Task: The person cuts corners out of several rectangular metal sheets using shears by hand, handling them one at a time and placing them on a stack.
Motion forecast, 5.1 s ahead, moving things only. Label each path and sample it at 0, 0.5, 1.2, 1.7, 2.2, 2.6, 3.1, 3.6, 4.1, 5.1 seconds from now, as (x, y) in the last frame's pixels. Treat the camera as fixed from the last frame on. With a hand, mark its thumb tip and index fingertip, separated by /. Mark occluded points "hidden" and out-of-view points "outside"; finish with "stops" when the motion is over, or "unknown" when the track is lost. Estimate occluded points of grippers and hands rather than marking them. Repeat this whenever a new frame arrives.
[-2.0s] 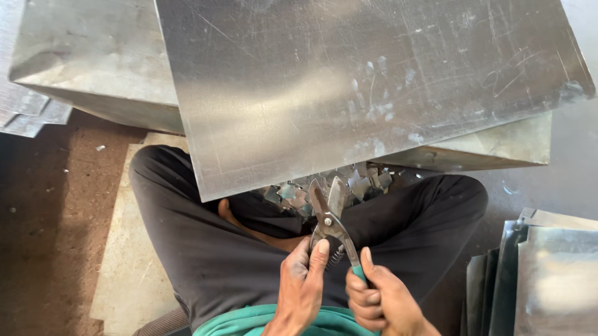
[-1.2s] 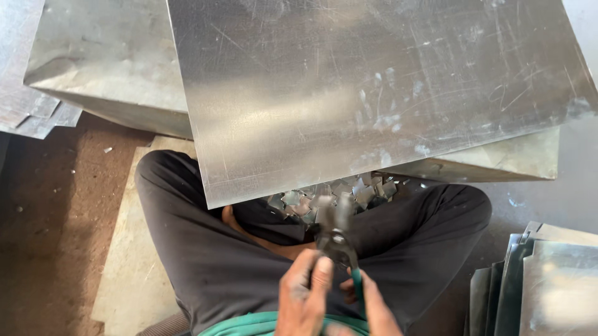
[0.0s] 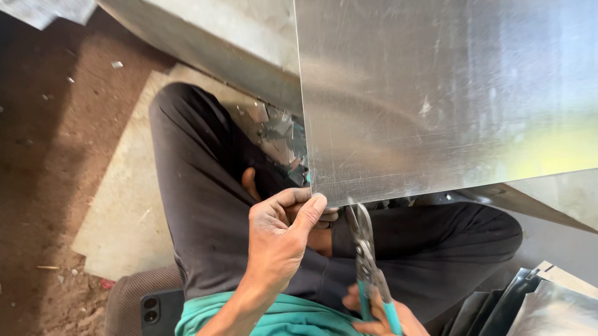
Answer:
metal shears with teal handles: (366, 261) (359, 254) (360, 248) (359, 257) (409, 288) (390, 283) (410, 279) (422, 295) (438, 284) (348, 243)
rectangular metal sheet: (462, 79) (433, 105) (433, 101) (395, 100) (348, 100) (355, 115) (356, 113) (321, 93) (352, 73) (416, 88)
left hand: (324, 200)/(328, 195) (325, 197)/(329, 193) (321, 174)/(320, 188) (306, 152)/(307, 194) (416, 222)/(405, 208) (422, 223)/(398, 191) (418, 230)/(410, 219) (452, 212)/(445, 217) (166, 138)/(189, 127) (311, 175)/(314, 173)
right hand: (375, 299)/(354, 291) (367, 326)/(346, 275) (373, 310)/(370, 289) (396, 317)/(389, 312) outside/(372, 301) (382, 335)/(368, 292) (400, 322)/(405, 301) (407, 331)/(406, 320) (410, 331)/(407, 318) (350, 307)/(332, 268)

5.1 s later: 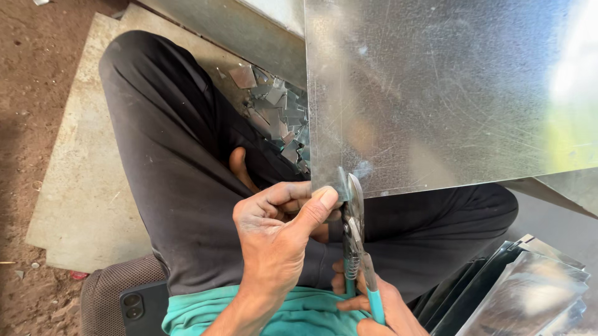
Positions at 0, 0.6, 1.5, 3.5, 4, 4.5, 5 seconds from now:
metal shears with teal handles: (355, 243) (360, 243) (422, 264) (435, 255) (371, 241) (315, 235) (313, 227)
rectangular metal sheet: (458, 75) (475, 80) (384, 95) hidden (520, 16) (413, 43) (383, 44)
left hand: (329, 195)/(328, 188) (340, 165)/(329, 179) (458, 220)/(447, 208) unknown
right hand: (364, 318)/(337, 267) (369, 309)/(359, 298) (410, 332)/(394, 282) (418, 295)/(411, 284) (375, 289)/(370, 266) (331, 315)/(299, 254) (327, 299)/(304, 268)

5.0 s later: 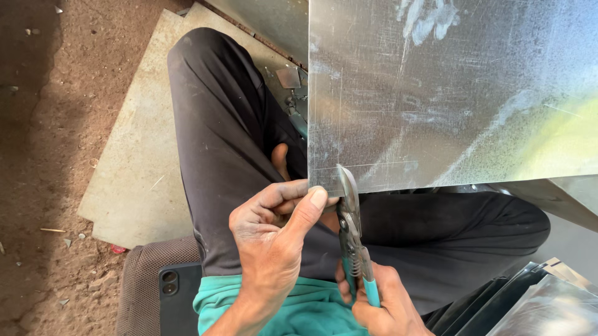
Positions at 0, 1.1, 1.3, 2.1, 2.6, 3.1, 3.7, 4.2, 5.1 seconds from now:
metal shears with teal handles: (352, 235) (441, 295) (412, 284) (426, 280) (431, 288) (429, 265) (386, 272) (385, 249) (385, 245)
rectangular metal sheet: (462, 75) (437, 95) (437, 114) (433, 116) (408, 67) (390, 50) (559, 93) (531, 96) (558, 106)
left hand: (318, 196)/(320, 185) (465, 233)/(452, 225) (476, 241)/(462, 227) (477, 243)/(472, 231) (515, 230)/(495, 233) (269, 125)/(265, 105) (377, 197)/(374, 185) (381, 194)/(380, 188) (411, 100)/(383, 149)
right hand: (364, 306)/(341, 274) outside/(413, 304) outside/(399, 290) (420, 324)/(423, 305) (409, 330)/(404, 317) (415, 312)/(408, 304) (386, 295)/(361, 297) (394, 330)/(365, 272) (382, 306)/(384, 304)

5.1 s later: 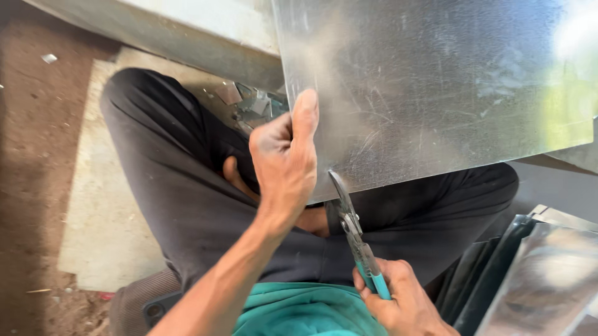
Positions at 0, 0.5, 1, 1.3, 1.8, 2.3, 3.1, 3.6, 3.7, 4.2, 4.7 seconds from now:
metal shears with teal handles: (355, 235) (429, 253) (434, 259) (435, 256) (436, 251) (385, 281) (383, 223) stops
rectangular metal sheet: (444, 70) (271, 51) (287, 79) (284, 76) (278, 67) (239, 22) outside outside outside outside outside
left hand: (311, 100)/(305, 151) (406, 192)/(401, 200) (453, 210)/(451, 201) (447, 211)/(446, 204) (443, 209)/(441, 201) (478, 199)/(465, 191) (375, 187)/(365, 148) (92, 149)/(92, 121) (23, 176)/(27, 148) outside outside
right hand: (365, 294)/(367, 293) (415, 314)/(396, 271) (411, 322)/(399, 260) (418, 313)/(399, 265) (420, 294)/(441, 272) (383, 300)/(395, 281) (463, 166)/(452, 159) (239, 97)/(242, 97) (99, 57)/(121, 71) (79, 219)/(83, 196) outside

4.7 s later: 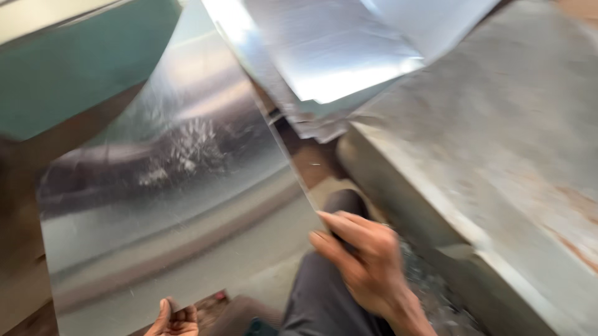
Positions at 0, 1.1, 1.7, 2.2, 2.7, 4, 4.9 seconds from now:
rectangular metal sheet: (178, 201) outside outside outside outside (490, 274) (494, 233)
left hand: (167, 294)/(172, 288) (435, 292)/(435, 290) (459, 302)/(456, 293) (462, 296)/(463, 299) (472, 296)/(473, 299) outside outside
right hand: (321, 241)/(320, 220) outside outside outside outside outside outside

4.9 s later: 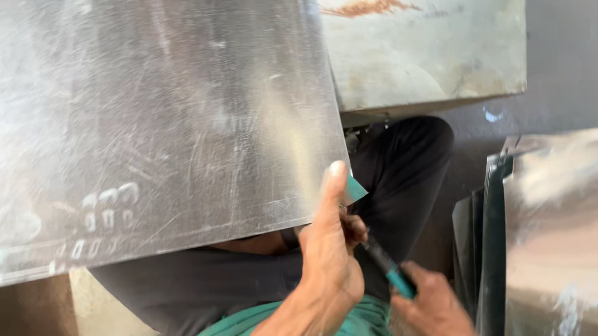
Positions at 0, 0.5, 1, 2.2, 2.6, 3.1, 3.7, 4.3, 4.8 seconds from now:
metal shears with teal handles: (378, 255) (376, 243) (386, 234) (311, 261) (298, 258) (272, 254) (405, 245) (395, 240) (414, 222)
rectangular metal sheet: (159, 107) (136, 112) (117, 112) (214, 94) (211, 89) (221, 76) (222, 99) (228, 118) (190, 79)
left hand: (336, 173)/(342, 198) (343, 191)/(333, 190) (306, 238)/(283, 191) (185, 244)/(197, 235) (186, 238)/(198, 229) (144, 146)/(169, 185) (371, 185)/(374, 176) (364, 195)/(370, 183) (383, 157)/(384, 156)
right hand: (398, 294)/(402, 281) (397, 290)/(396, 276) (407, 283)/(408, 272) (310, 320)/(310, 283) (311, 330)/(301, 307) (301, 309)/(304, 316) (388, 319)/(374, 264) (380, 310)/(374, 274) (427, 276)/(425, 262)

